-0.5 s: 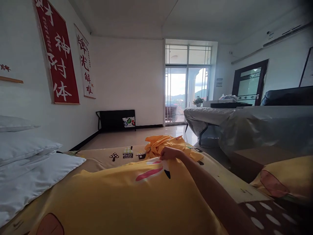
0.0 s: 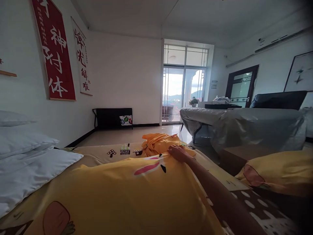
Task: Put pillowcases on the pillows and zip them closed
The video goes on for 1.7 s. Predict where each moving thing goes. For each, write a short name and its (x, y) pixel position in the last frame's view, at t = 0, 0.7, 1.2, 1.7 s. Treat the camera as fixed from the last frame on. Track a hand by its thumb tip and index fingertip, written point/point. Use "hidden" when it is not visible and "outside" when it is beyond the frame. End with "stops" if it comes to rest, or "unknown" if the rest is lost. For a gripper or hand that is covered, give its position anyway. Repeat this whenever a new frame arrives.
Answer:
pillow in yellow cartoon-print case: (130, 197) (138, 190) (137, 188) (138, 194)
right hand: (168, 150)/(170, 153) (191, 141)/(193, 154) (185, 143)/(183, 150) (211, 146)/(206, 156)

